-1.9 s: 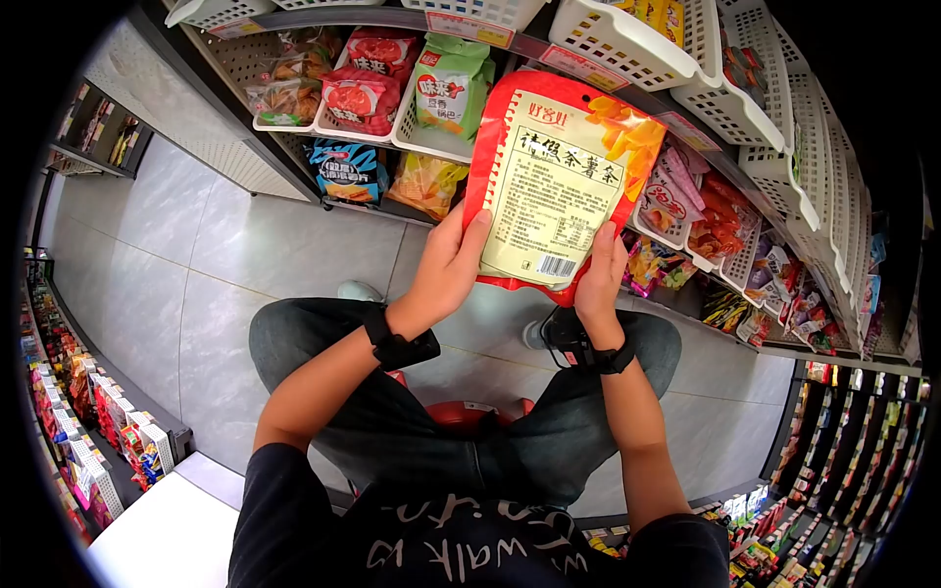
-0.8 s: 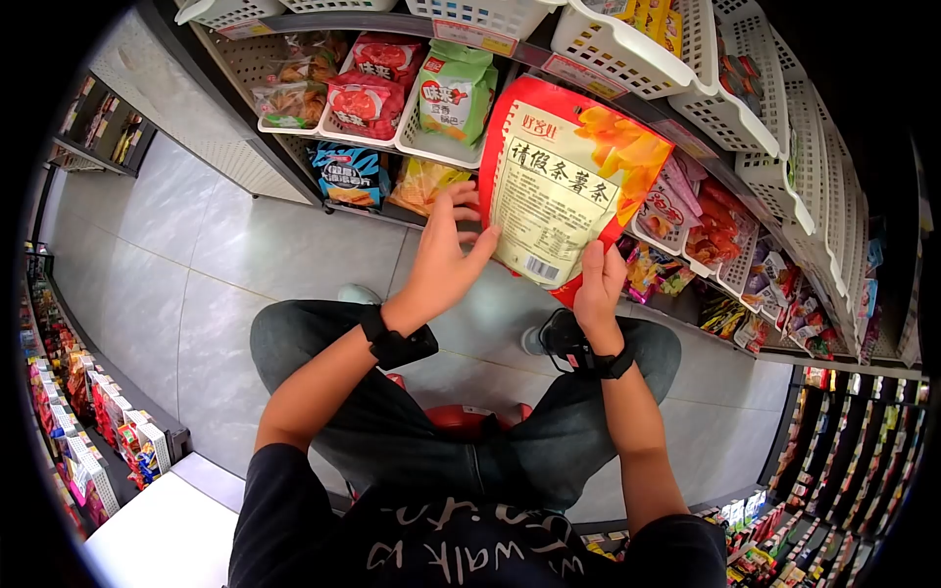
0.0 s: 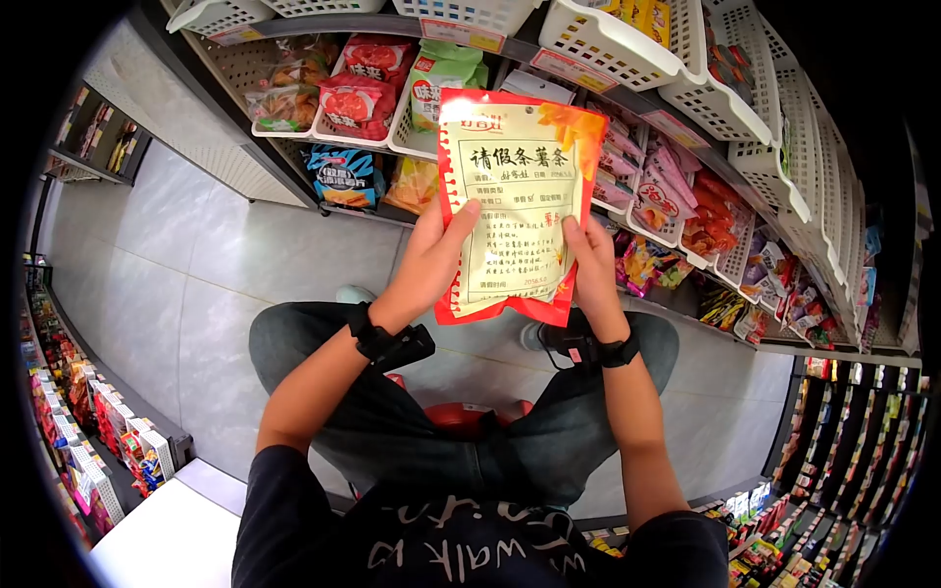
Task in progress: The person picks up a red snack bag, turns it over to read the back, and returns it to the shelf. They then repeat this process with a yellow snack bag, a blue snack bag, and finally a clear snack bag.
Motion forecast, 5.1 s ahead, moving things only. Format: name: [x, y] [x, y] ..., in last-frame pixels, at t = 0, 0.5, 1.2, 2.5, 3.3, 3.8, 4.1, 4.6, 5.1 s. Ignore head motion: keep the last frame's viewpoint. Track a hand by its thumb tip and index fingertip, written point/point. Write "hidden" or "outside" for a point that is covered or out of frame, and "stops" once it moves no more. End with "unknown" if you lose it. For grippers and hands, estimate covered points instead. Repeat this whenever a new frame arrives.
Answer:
red and cream snack bag: [515, 203] [538, 191] [545, 192] [539, 194] stops
left hand: [478, 204]/[485, 184] [481, 208]/[495, 207] [480, 210]/[490, 211] stops
right hand: [567, 220]/[550, 206] [586, 217]/[570, 202] [588, 222]/[575, 211] [580, 227]/[572, 214] stops

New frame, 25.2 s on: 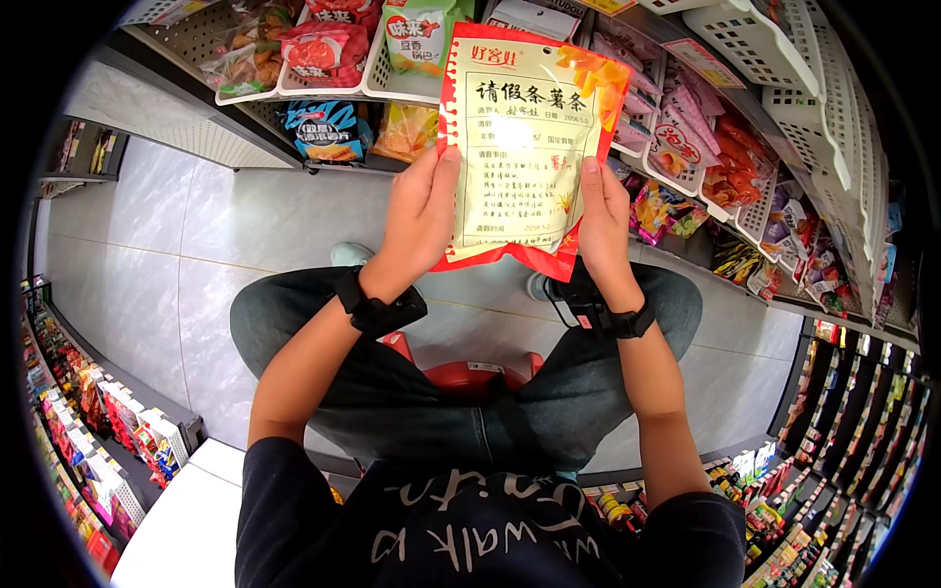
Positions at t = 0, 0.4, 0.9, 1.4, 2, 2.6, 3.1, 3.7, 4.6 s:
right hand: [591, 161]/[563, 161] [591, 159]/[563, 161] [583, 160]/[558, 160] [579, 162]/[559, 159] [577, 163]/[557, 158] [574, 162]/[556, 158] [573, 163]/[555, 162] [568, 167]/[552, 162] [578, 164]/[559, 168]

